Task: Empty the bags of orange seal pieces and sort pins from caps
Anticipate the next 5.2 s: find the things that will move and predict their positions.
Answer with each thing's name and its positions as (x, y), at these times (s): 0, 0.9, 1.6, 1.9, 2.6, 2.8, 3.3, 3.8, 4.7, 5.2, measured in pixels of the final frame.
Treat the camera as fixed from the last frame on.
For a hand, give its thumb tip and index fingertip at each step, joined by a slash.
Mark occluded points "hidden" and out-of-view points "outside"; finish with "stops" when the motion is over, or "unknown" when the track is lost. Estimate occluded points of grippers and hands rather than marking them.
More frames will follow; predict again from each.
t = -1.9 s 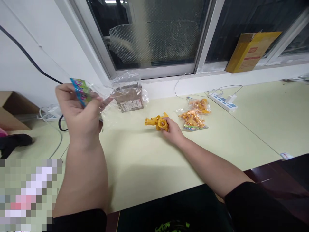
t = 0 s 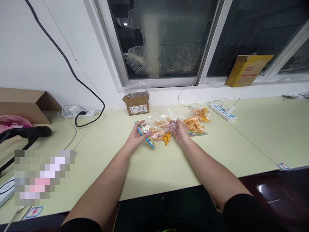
clear plastic bag with colorful header: (159, 128) (154, 124) (157, 127) (158, 140) (159, 137) (164, 135) (164, 136) (151, 124) (166, 123) (168, 112)
left hand: (150, 134)/(145, 120) (148, 132)/(142, 119) (145, 130)/(136, 117) (145, 131)/(143, 127) (148, 133)/(148, 131) (152, 138)/(153, 130) (151, 139)/(154, 133) (149, 132)/(141, 121) (144, 131)/(140, 122) (144, 135)/(143, 127)
right hand: (176, 118)/(172, 121) (175, 117)/(174, 121) (173, 124)/(173, 124) (169, 127)/(170, 129) (168, 130)/(171, 132) (169, 126)/(173, 129) (170, 126)/(174, 123) (168, 128)/(174, 115) (177, 122)/(174, 119) (178, 110)/(178, 107)

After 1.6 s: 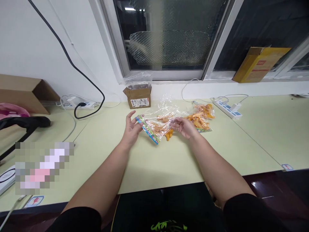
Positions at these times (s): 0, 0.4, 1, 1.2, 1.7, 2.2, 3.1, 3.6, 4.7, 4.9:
clear plastic bag with colorful header: (158, 122) (159, 136) (160, 132) (165, 131) (166, 131) (152, 119) (168, 118) (169, 107) (172, 108) (172, 108)
left hand: (146, 125)/(136, 111) (146, 125)/(144, 122) (149, 128)/(149, 126) (153, 133)/(155, 125) (152, 134)/(155, 128) (150, 126)/(141, 115) (145, 125)/(140, 116) (144, 130)/(143, 122) (112, 135)/(107, 126) (76, 150)/(55, 143)
right hand: (175, 119)/(175, 119) (171, 123)/(172, 124) (170, 125)/(173, 128) (171, 122)/(175, 125) (172, 121)/(176, 119) (170, 124)/(176, 111) (179, 118)/(177, 114) (180, 105)/(180, 102) (196, 132)/(194, 130) (222, 148)/(223, 144)

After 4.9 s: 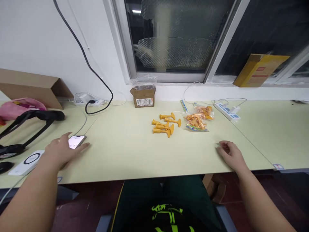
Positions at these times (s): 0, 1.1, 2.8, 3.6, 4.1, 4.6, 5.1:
clear plastic bag with colorful header: (196, 122) (196, 122) (196, 122) (196, 122) (196, 122) (184, 124) (171, 125)
bunch of orange seal pieces: (196, 121) (196, 121) (196, 121) (196, 121) (196, 121) (184, 123) (170, 124)
left hand: (88, 141)/(70, 134) (83, 148)/(72, 140) unknown
right hand: (218, 146)/(220, 143) (218, 147)/(219, 144) (218, 147)/(219, 145) (215, 147)/(217, 144) (195, 133)/(198, 122) unknown

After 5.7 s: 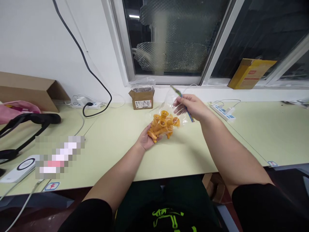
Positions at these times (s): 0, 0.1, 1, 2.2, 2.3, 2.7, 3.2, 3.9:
clear plastic bag with colorful header: (171, 113) (177, 107) (226, 138) stops
clear plastic bag with colorful header: (201, 113) (201, 113) (201, 113) (201, 113) (201, 113) (201, 113) (200, 113) (166, 125)
bunch of orange seal pieces: (163, 125) (163, 125) (139, 124) (151, 118) (152, 118) (158, 118) stops
bunch of orange seal pieces: (202, 114) (202, 114) (202, 114) (202, 114) (202, 114) (202, 114) (200, 113) (165, 126)
left hand: (152, 124)/(158, 122) (153, 123)/(155, 122) (136, 121)/(130, 121) (146, 125)/(140, 118) (145, 125)/(139, 117) (147, 124)/(142, 116) (144, 126)/(142, 119) (154, 127)/(152, 117)
right hand: (174, 96)/(177, 103) (180, 91)/(183, 98) (243, 132)/(250, 132) (178, 119)/(180, 116) (178, 121)/(182, 117) (185, 120)/(187, 117) (193, 119)/(195, 113) (180, 117)/(179, 110)

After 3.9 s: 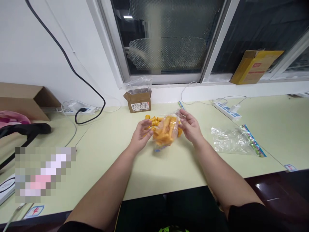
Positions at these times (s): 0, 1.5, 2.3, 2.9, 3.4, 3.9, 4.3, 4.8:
clear plastic bag with colorful header: (166, 131) (160, 120) (149, 94) (153, 113) (157, 120) (159, 118) (155, 117) (160, 119)
bunch of orange seal pieces: (165, 131) (162, 124) (172, 125) (168, 125) (165, 128) stops
left hand: (153, 132)/(149, 122) (153, 109)/(150, 118) (121, 86)/(125, 90) (132, 117)/(133, 118) (140, 120)/(136, 117) (147, 123)/(135, 111) (152, 124)/(149, 117) (160, 130)/(151, 113)
right hand: (181, 120)/(180, 111) (166, 130)/(171, 117) (168, 131)/(170, 118) (175, 126)/(176, 121) (175, 124)/(180, 115) (182, 117)/(188, 114) (169, 128)/(169, 117) (171, 127)/(168, 116)

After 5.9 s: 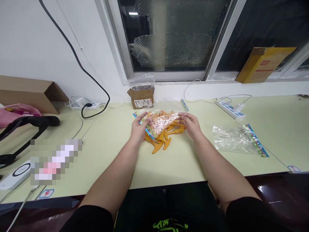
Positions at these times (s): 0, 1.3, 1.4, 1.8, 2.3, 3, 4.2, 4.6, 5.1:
clear plastic bag with colorful header: (159, 122) (172, 128) (165, 122) (162, 122) (162, 131) (162, 125) hidden (175, 107) (175, 107)
left hand: (150, 118)/(147, 113) (153, 122)/(151, 116) (153, 121)/(152, 115) (165, 129)/(166, 124) (148, 115)/(154, 116) (143, 114)/(142, 115) (154, 124)/(150, 121) (157, 130)/(159, 129) (156, 132)/(157, 125)
right hand: (181, 116)/(179, 116) (189, 117)/(187, 109) (180, 121)/(178, 109) (168, 124)/(169, 125) (172, 127)/(174, 120) (178, 118)/(180, 117) unknown

